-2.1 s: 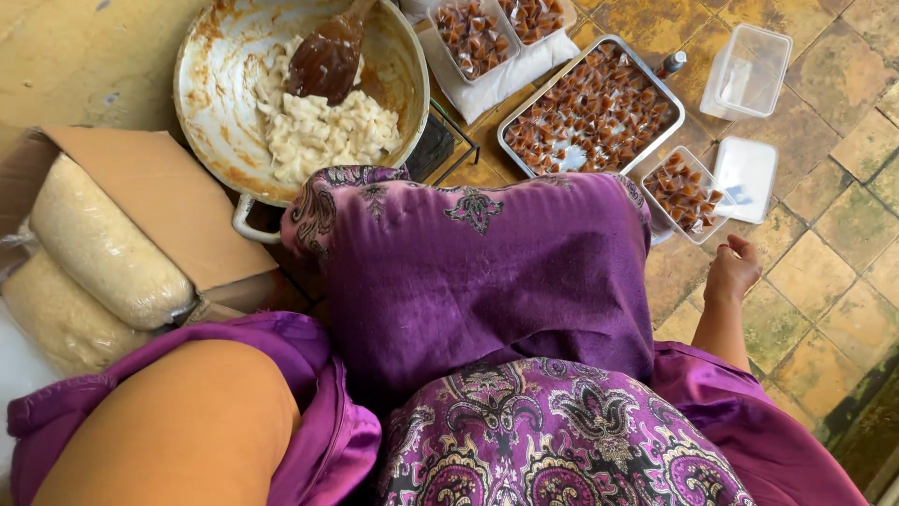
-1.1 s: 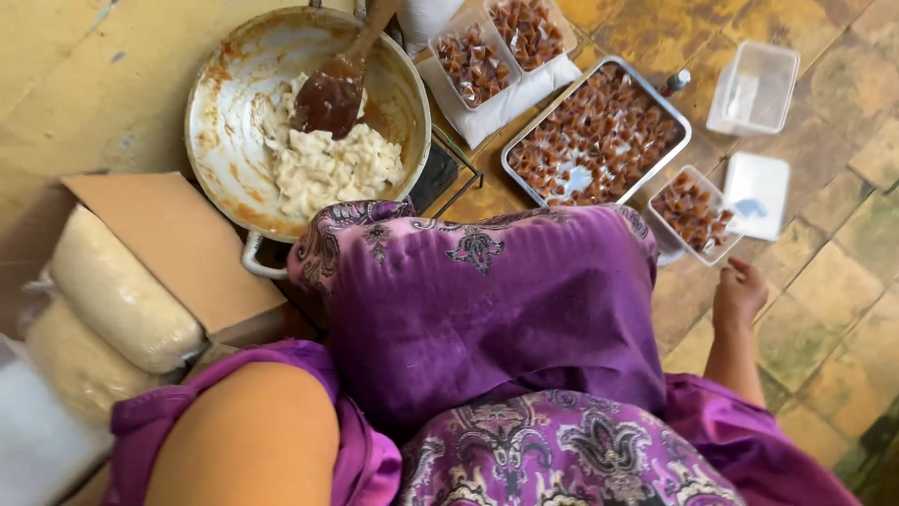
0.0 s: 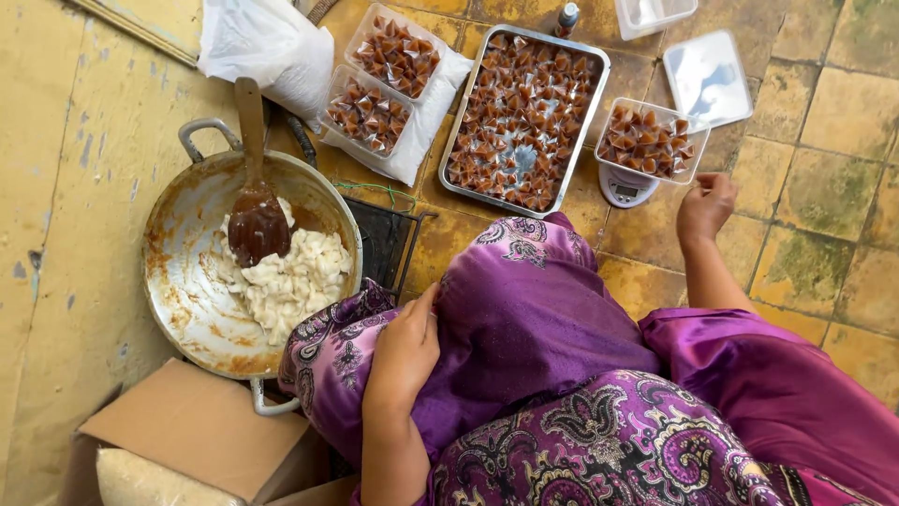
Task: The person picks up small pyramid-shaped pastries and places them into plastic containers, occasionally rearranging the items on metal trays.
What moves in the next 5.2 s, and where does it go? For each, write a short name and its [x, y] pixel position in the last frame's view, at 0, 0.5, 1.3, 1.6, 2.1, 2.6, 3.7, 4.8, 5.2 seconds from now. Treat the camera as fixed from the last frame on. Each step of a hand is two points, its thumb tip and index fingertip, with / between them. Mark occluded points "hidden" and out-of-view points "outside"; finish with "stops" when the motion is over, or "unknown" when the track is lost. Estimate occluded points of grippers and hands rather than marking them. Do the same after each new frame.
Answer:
clear plastic container of pastries: [650, 141] [650, 141] [650, 141] [650, 141] [645, 141] [597, 103] [363, 58] [374, 54] [370, 54]
left hand: [429, 315]/[438, 284] [408, 277]/[423, 240] [390, 281]/[398, 250] [392, 281]/[399, 252] [388, 287]/[391, 260] [393, 298]/[395, 269] [381, 290]/[382, 266] [388, 293]/[382, 267] [393, 289]/[385, 267]
right hand: [703, 192]/[698, 180] [663, 216]/[656, 209] [742, 206]/[736, 194] [741, 221]/[737, 205] [675, 160]/[678, 159] [661, 128]/[656, 101] [403, 22]/[396, 22] [419, 18]/[410, 25] [404, 14]/[403, 19]

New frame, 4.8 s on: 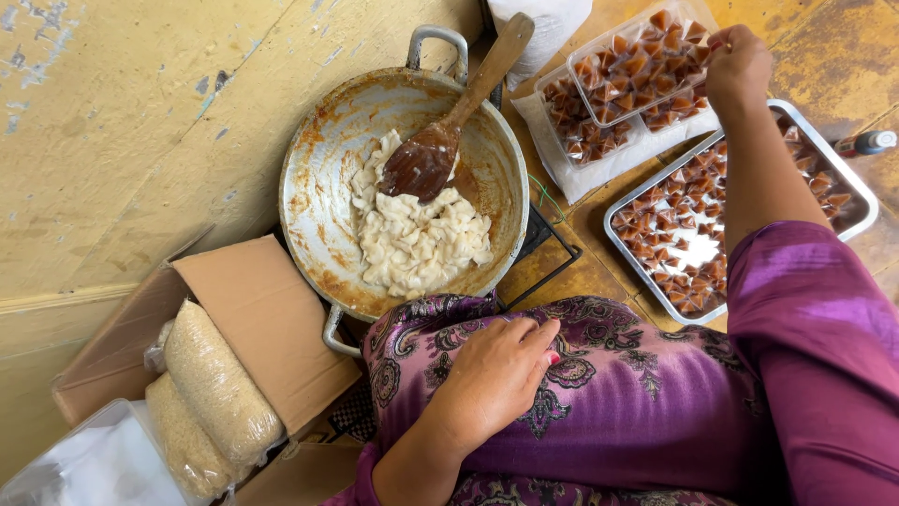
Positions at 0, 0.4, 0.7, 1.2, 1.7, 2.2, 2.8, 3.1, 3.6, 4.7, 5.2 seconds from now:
clear plastic container: outside outside outside outside outside [874, 203] [657, 287] [660, 292] [680, 314] [888, 357] [830, 225]
clear plastic container: outside outside outside outside outside [859, 185] [663, 231] [677, 229] outside outside outside
left hand: [546, 358]/[553, 324] [555, 359]/[556, 327] [569, 358]/[573, 324] [609, 324]/[614, 292] [617, 313]/[620, 284] [802, 376]/[702, 203] [630, 350]/[555, 193] [643, 356]/[558, 202] [661, 356]/[559, 203] [721, 299]/[687, 242] [754, 278]/[690, 220]
right hand: [723, 55]/[706, 55] [715, 43]/[706, 46] [837, 76]/[833, 76] outside outside [888, 326]/[892, 308] [736, 337]/[715, 315] [729, 322]/[730, 320] outside outside [847, 264]/[864, 255]

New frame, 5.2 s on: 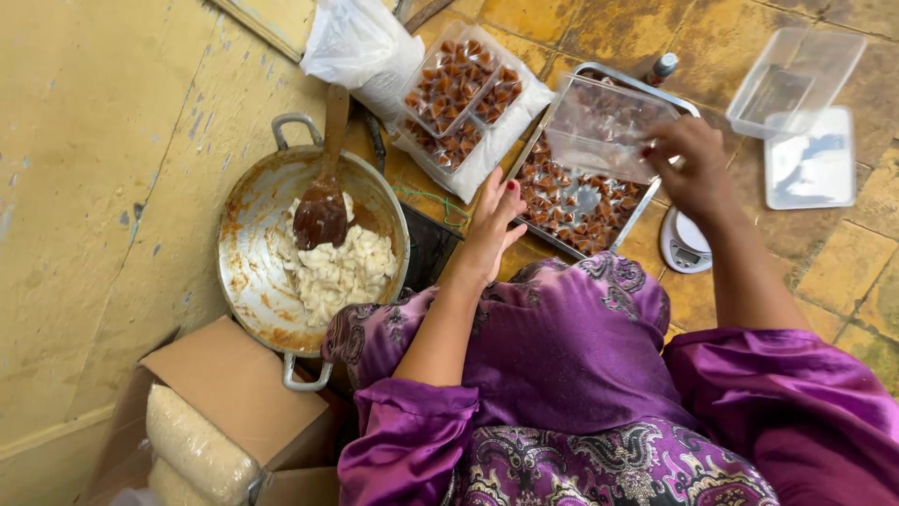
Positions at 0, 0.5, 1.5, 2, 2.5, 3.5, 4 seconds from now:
clear plastic container: [610, 129] [494, 141] [482, 185] [496, 184] [512, 185] [494, 168] [502, 181]
left hand: [513, 186]/[500, 167] [466, 156]/[426, 162] [456, 190]/[425, 200] [479, 187]/[441, 193] [500, 195]/[461, 187] [481, 213]/[441, 191] [488, 217]/[447, 196]
right hand: [643, 154]/[642, 141] [610, 92]/[614, 73] [562, 139]/[598, 116] [570, 184]/[580, 159] [583, 146]/[584, 134] [551, 209]/[572, 176] [579, 198]/[585, 184]

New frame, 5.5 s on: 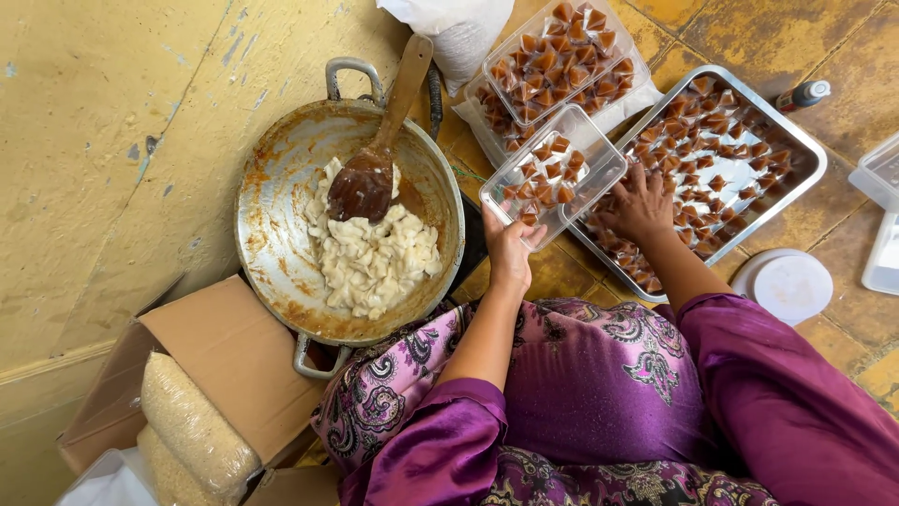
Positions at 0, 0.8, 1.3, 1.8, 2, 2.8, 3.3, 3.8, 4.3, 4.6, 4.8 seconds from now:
clear plastic container: [553, 177] [570, 186] [601, 186] [573, 190] [578, 193] [583, 193] [587, 193] [625, 186] [582, 177] [580, 181] [583, 185]
left hand: [530, 230]/[483, 192] [541, 230]/[498, 191] [569, 235]/[526, 187] [541, 241]/[514, 195] [545, 239]/[505, 199] [553, 241]/[510, 197] [554, 237]/[516, 194] [597, 233]/[553, 187] [553, 232]/[511, 185] stops
right hand: [602, 223]/[614, 186] [666, 191]/[666, 185] [694, 135]/[699, 132] [727, 152]/[751, 153] [691, 163]/[717, 170] [646, 209]/[673, 189] [686, 194]/[695, 183] [625, 191]/[628, 156] [619, 267]/[617, 225] [640, 246]/[638, 205] [641, 238]/[652, 192]

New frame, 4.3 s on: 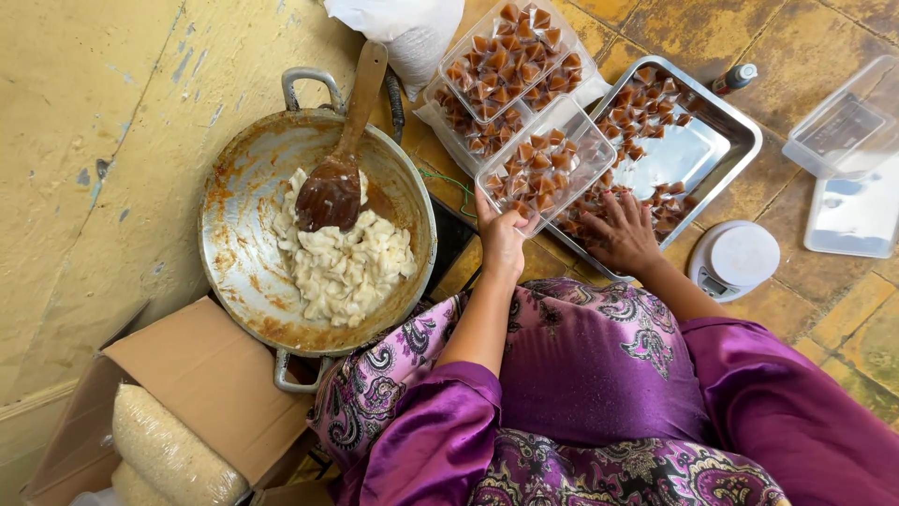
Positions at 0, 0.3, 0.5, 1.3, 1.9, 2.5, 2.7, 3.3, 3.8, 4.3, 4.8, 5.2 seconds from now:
clear plastic container: [545, 166] [544, 170] [547, 174] [559, 175] [579, 166] [610, 168] [601, 161] [561, 156] [579, 164] [557, 171] [584, 164] [547, 167]
left hand: [523, 222]/[478, 180] [520, 228]/[477, 184] [523, 228]/[479, 183] [533, 224]/[492, 184] [531, 215]/[497, 153] [535, 187]/[522, 149] [519, 178]/[498, 147] [492, 170]/[476, 156] [513, 174]/[494, 158] [515, 185]/[486, 168] [537, 177]/[514, 163] [491, 188]/[470, 171]
right hand: [588, 251]/[583, 211] [606, 230]/[601, 190] [607, 222]/[612, 177] [662, 164]/[672, 147] [694, 161]/[663, 140] [698, 154]/[681, 112] [729, 129]/[677, 106] [622, 193]/[652, 190] [608, 224]/[624, 205] [652, 182]/[661, 180] [589, 182]/[579, 167] [638, 112]/[660, 84]

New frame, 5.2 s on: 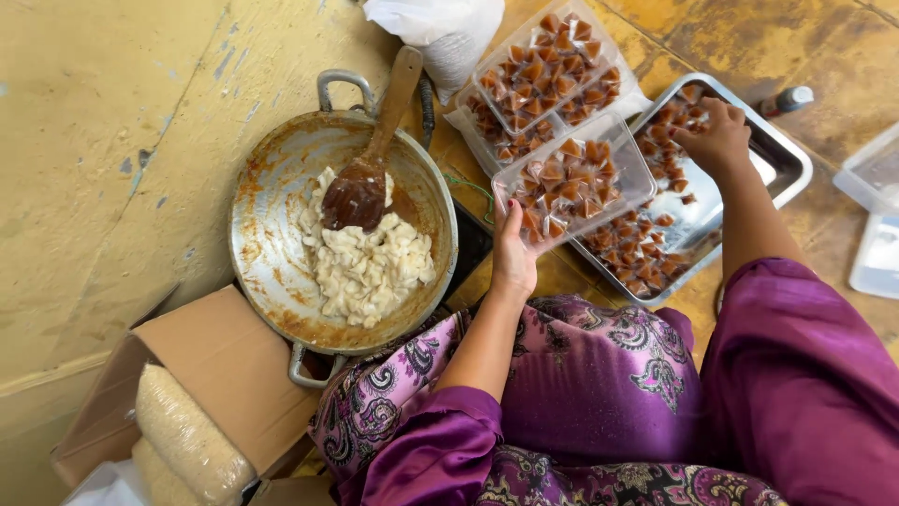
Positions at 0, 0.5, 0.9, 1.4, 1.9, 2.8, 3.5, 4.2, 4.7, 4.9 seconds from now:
clear plastic container: [573, 183] [566, 203] [575, 199] [572, 186] [621, 191] [578, 181] [587, 183] [622, 190] [672, 208] [653, 223]
left hand: [514, 201]/[495, 181] [509, 217]/[492, 197] [516, 214]/[499, 191] [517, 200]/[498, 187] [556, 198]/[538, 181] [516, 189]/[499, 175] [524, 191]/[506, 179] [567, 193]/[548, 173] [586, 213]/[575, 164] [568, 204]/[564, 170]
right hand: [675, 130]/[701, 103] [659, 107]/[683, 102] [634, 172]/[649, 131] [637, 207]/[647, 194] [692, 182]/[706, 149] [612, 240]/[635, 202] [652, 225]/[657, 204] [653, 188]/[657, 162] [757, 201]/[725, 149] [737, 208]/[704, 184]

